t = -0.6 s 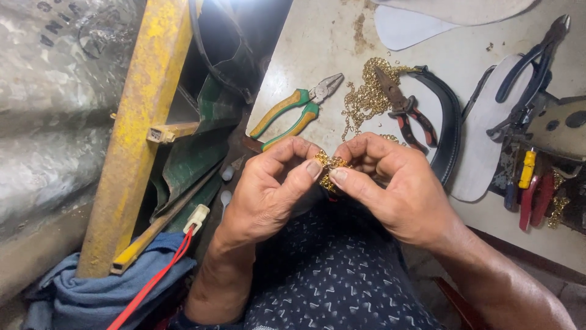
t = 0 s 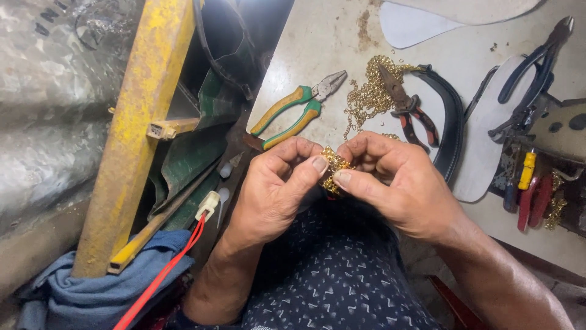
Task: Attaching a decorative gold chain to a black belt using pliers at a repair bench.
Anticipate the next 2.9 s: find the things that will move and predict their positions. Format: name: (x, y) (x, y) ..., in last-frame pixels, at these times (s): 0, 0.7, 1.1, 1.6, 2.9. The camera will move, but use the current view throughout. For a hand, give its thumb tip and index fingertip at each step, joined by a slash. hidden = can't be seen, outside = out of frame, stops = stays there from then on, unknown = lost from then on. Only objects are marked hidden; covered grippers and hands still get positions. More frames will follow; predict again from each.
gold chain bunch on black belt end: (332, 170) (346, 171) (348, 168) (351, 166) (339, 171)
left hand: (323, 161)/(325, 166) (335, 161)/(339, 168) (336, 159)/(341, 167) (340, 159)/(341, 165) (329, 166)/(333, 168)
right hand: (339, 176)/(338, 170) (356, 171)/(348, 175) (363, 159)/(355, 161) (358, 168)/(351, 162) (351, 173)/(350, 170)

